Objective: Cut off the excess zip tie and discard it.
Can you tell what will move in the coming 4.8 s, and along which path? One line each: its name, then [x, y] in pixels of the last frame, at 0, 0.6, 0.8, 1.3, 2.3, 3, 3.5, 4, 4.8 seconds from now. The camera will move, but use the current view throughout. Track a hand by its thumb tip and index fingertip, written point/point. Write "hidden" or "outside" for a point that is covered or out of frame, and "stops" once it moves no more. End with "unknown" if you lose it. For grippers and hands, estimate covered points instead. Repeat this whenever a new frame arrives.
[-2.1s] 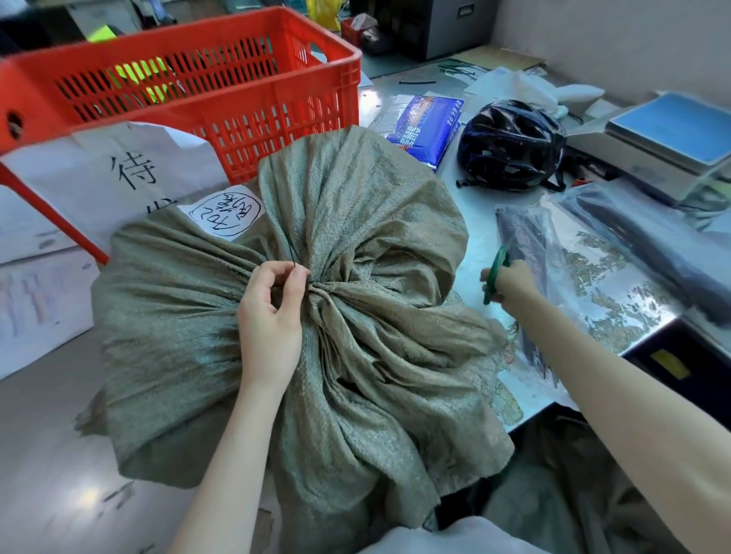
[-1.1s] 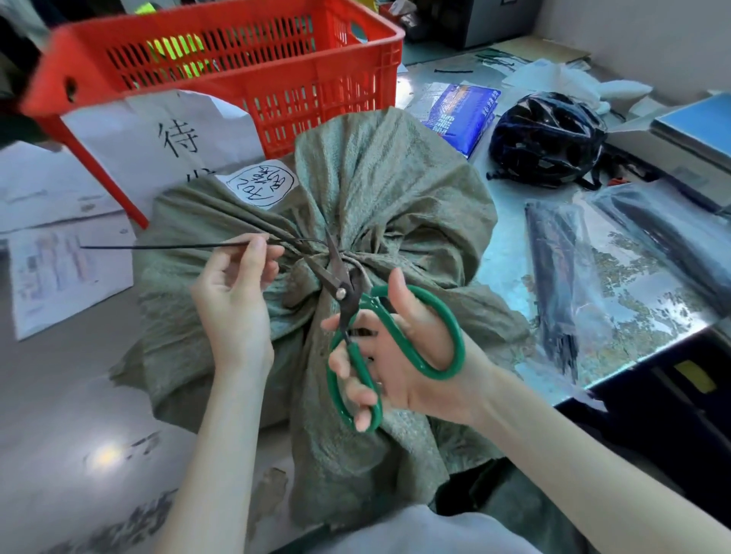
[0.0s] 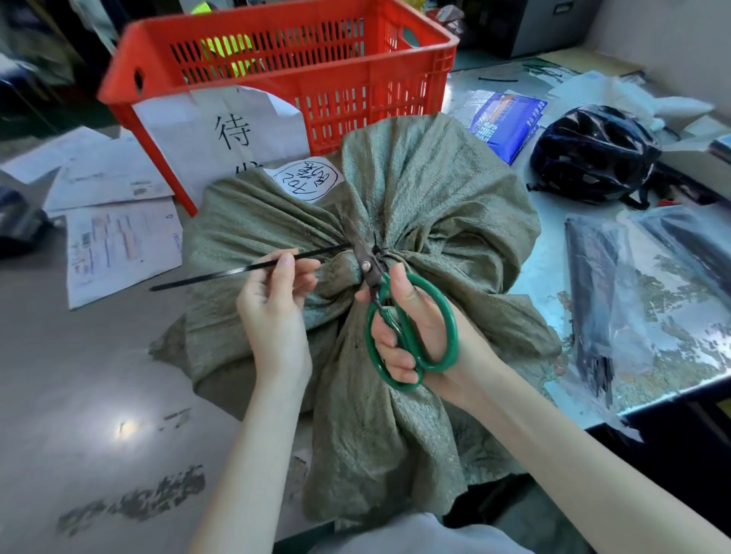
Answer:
green-handled scissors: [382, 295] [497, 224] [545, 233] [558, 294] [545, 291] [550, 294] stops
black zip tie tail: [251, 267] [319, 272] [374, 265] [425, 290] [433, 297] [433, 320] [346, 315] [152, 495] outside
left hand: [285, 258]/[294, 257] [332, 279]/[353, 304] [386, 285]/[402, 315] [430, 309]/[441, 331] [435, 311]/[439, 342] [434, 334]/[433, 367] [274, 378]/[288, 405] [69, 543]/[74, 536] outside
right hand: [393, 263]/[352, 296] [483, 249]/[493, 215] [538, 259]/[547, 226] [555, 307]/[568, 286] [548, 276]/[549, 261] [452, 247]/[450, 258] [398, 277]/[403, 275] [228, 453]/[235, 462] outside

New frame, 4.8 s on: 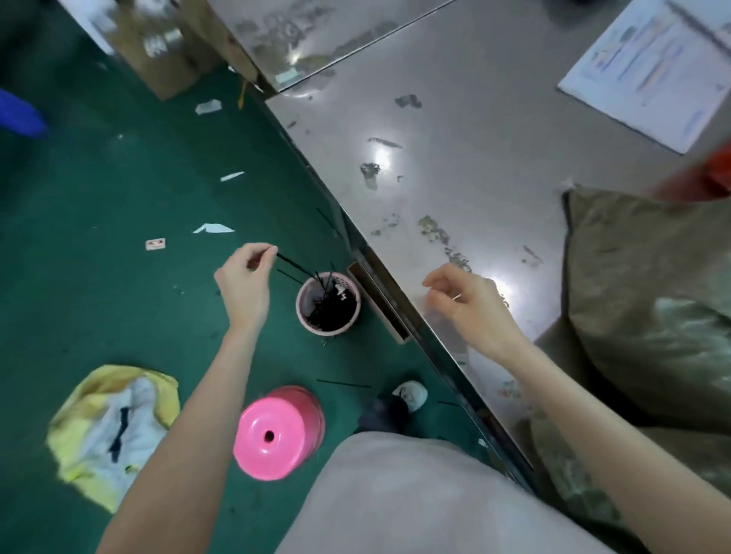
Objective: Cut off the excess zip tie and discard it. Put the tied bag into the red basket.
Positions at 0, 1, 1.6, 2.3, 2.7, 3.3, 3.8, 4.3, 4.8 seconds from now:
gray-green woven bag: [657, 331] [657, 331] [657, 331] [657, 331] [657, 331] outside outside hidden hidden
left hand: [273, 250]/[276, 252] [314, 228]/[319, 224] [490, 241]/[502, 239] outside outside outside outside unknown
right hand: [433, 288]/[424, 284] [456, 284]/[446, 279] [566, 311]/[559, 306] outside outside outside unknown

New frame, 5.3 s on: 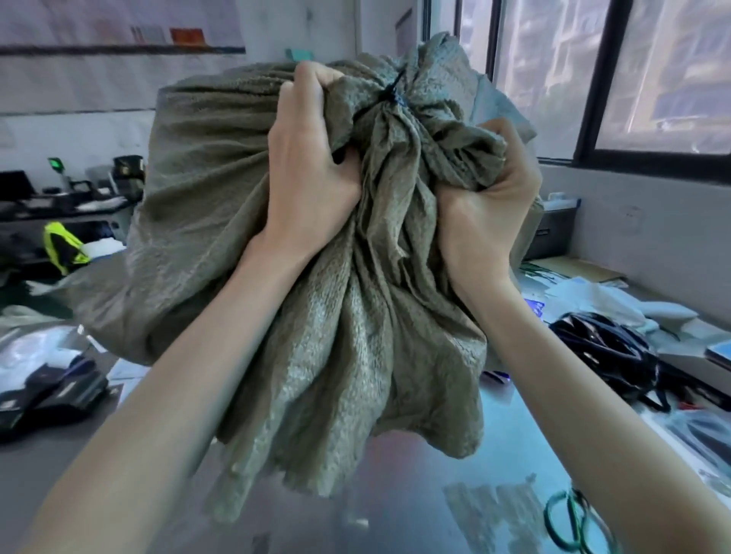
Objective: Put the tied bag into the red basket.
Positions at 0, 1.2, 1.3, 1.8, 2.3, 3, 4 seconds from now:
gray-green woven bag: [348, 234] [344, 299] [345, 327] [352, 348] [356, 342] [342, 301] [341, 295]
left hand: [367, 122]/[336, 107] [320, 215]/[316, 209] [307, 243]/[307, 241] [307, 297]/[304, 301] [313, 297]/[275, 301] [311, 253]/[320, 235] [323, 298]/[313, 314]
right hand: [437, 176]/[459, 164] [351, 219]/[348, 214] [346, 242]/[342, 239] [361, 289]/[366, 298] [372, 276]/[397, 279] [347, 254]/[343, 238] [353, 289]/[363, 295]

